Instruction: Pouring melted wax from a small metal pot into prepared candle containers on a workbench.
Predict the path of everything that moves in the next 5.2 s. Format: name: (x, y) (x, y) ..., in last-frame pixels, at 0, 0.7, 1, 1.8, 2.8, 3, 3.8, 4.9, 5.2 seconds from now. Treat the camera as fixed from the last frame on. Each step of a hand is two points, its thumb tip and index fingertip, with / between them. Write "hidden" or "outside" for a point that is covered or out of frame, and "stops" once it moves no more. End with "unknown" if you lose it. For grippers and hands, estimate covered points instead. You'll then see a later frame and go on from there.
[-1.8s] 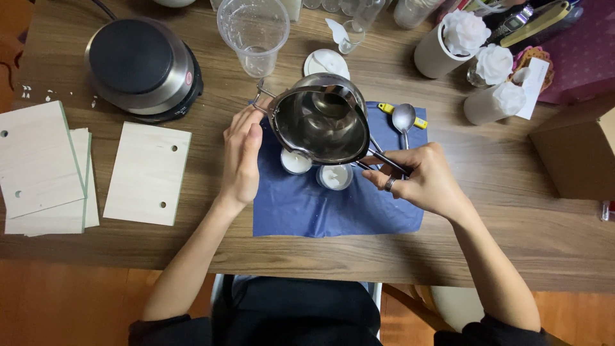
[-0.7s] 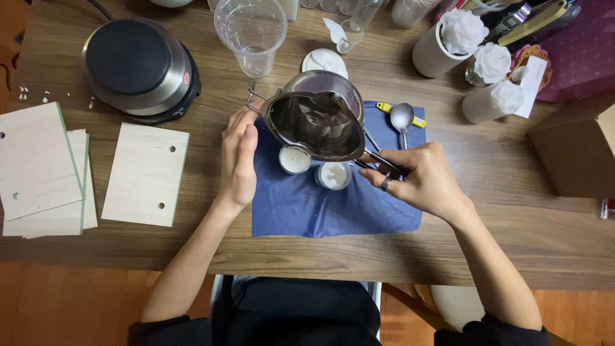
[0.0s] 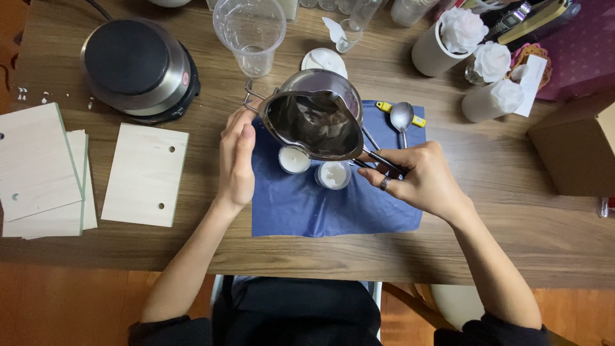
stainless steel melting pot with black handle: (313, 115) (311, 114) (312, 115) (364, 117) (366, 135) stops
left hand: (247, 124)/(265, 98) (244, 124)/(262, 98) (245, 123)/(262, 96) (263, 142)/(284, 97) (286, 160)/(308, 117) (285, 158)/(310, 118) (283, 157)/(312, 125) (278, 160)/(308, 128) (278, 162)/(308, 128)
right hand: (369, 174)/(364, 162) (367, 172)/(365, 160) (366, 172)/(364, 161) (402, 180)/(399, 165) (406, 194)/(406, 184) (404, 196)/(405, 185) (406, 195)/(405, 185) (411, 196)/(409, 186) (413, 198)/(409, 187)

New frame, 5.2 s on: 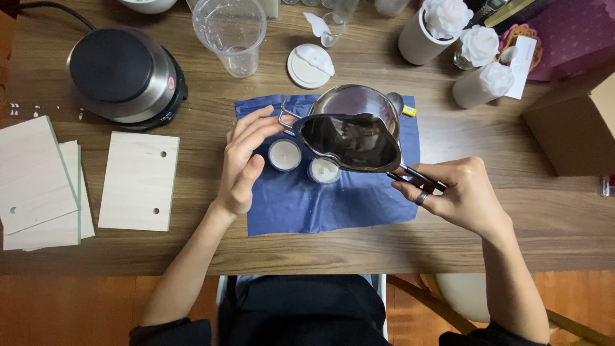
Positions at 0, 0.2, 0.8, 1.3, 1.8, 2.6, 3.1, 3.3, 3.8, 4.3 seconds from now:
stainless steel melting pot with black handle: (350, 131) (350, 131) (351, 131) (351, 131) (350, 131) (318, 115) (303, 112) (314, 116) (340, 119) (354, 126)
left hand: (261, 159)/(293, 125) (260, 158)/(291, 128) (259, 157)/(290, 127) (260, 159)/(291, 127) (262, 158)/(293, 126) (247, 154)/(262, 97) (229, 142)/(250, 97) (236, 147)/(261, 103) (252, 158)/(276, 104) (268, 159)/(291, 113)
right hand: (404, 188)/(399, 178) (399, 190)/(397, 174) (399, 190)/(397, 176) (399, 190)/(396, 172) (398, 188)/(397, 176) (373, 169)/(376, 167) (362, 166)/(359, 157) (365, 174)/(367, 169) (383, 179)/(382, 169) (397, 185)/(395, 172)

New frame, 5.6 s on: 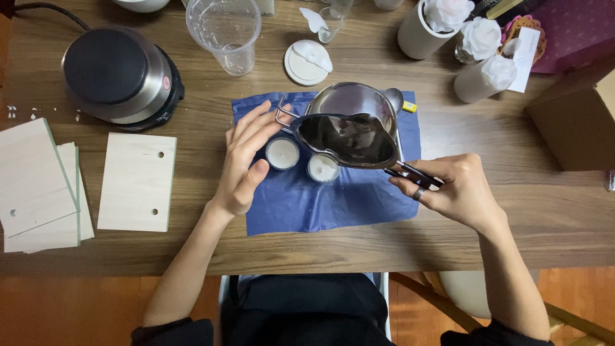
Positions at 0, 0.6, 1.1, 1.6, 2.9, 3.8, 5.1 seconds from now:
stainless steel melting pot with black handle: (347, 128) (348, 128) (354, 124) (348, 128) (346, 131) (347, 131) (350, 110)
left hand: (269, 164)/(291, 115) (267, 165)/(291, 120) (266, 156)/(291, 115) (270, 161)/(293, 120) (261, 160)/(290, 129) (261, 161)/(291, 131) (260, 156)/(285, 111)

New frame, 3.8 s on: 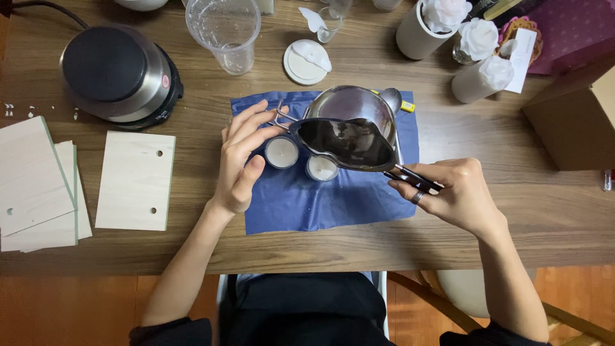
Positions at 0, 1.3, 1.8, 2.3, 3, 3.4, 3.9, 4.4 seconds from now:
stainless steel melting pot with black handle: (346, 130) (349, 109) (301, 110) (295, 109) (291, 114) (291, 115) (291, 115) (298, 112)
left hand: (260, 159)/(289, 130) (260, 154)/(283, 110) (226, 131)/(250, 100) (222, 131)/(245, 99) (220, 127)/(241, 89) (221, 127)/(240, 87) (220, 127)/(241, 87) (227, 130)/(248, 92)
right hand: (398, 185)/(394, 176) (391, 173)/(390, 162) (360, 166)/(356, 154) (355, 165)/(350, 154) (354, 167)/(348, 158) (353, 170)/(348, 159) (353, 169)/(347, 158) (355, 168)/(353, 156)

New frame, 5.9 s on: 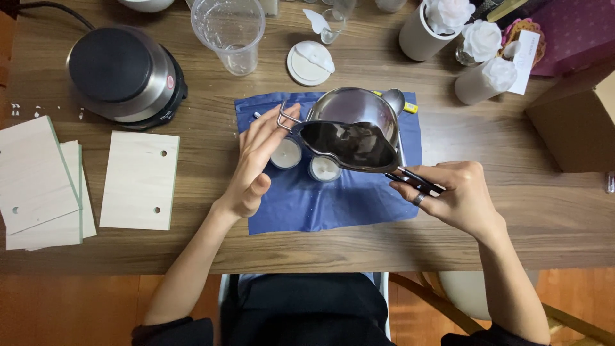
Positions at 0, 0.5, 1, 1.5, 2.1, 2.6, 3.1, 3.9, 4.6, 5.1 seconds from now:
left hand: (266, 189)/(299, 111) (271, 186)/(304, 119) (271, 187)/(306, 120) (271, 187)/(306, 122) stops

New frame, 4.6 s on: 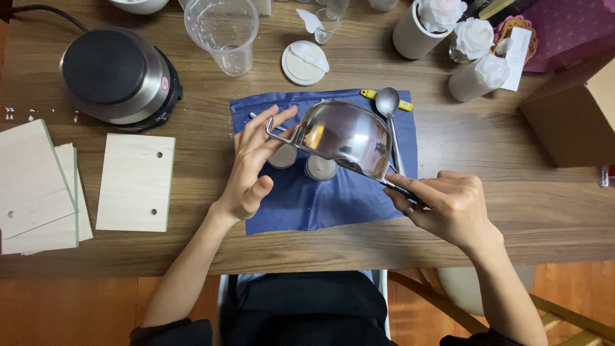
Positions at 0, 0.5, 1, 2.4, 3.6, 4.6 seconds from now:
stainless steel melting pot with black handle: (343, 137) (344, 137) (344, 138) (373, 115) (131, 16) (107, 162)
left hand: (272, 188)/(302, 124) (272, 188)/(302, 124) (275, 188)/(302, 125) (271, 186)/(300, 123) (292, 157)/(285, 141) (312, 178)/(299, 130)
right hand: (396, 187)/(392, 182) (395, 187)/(391, 183) (396, 187)/(391, 182) (399, 180)/(397, 170) (203, 86)/(198, 91) (147, 237)/(143, 219)

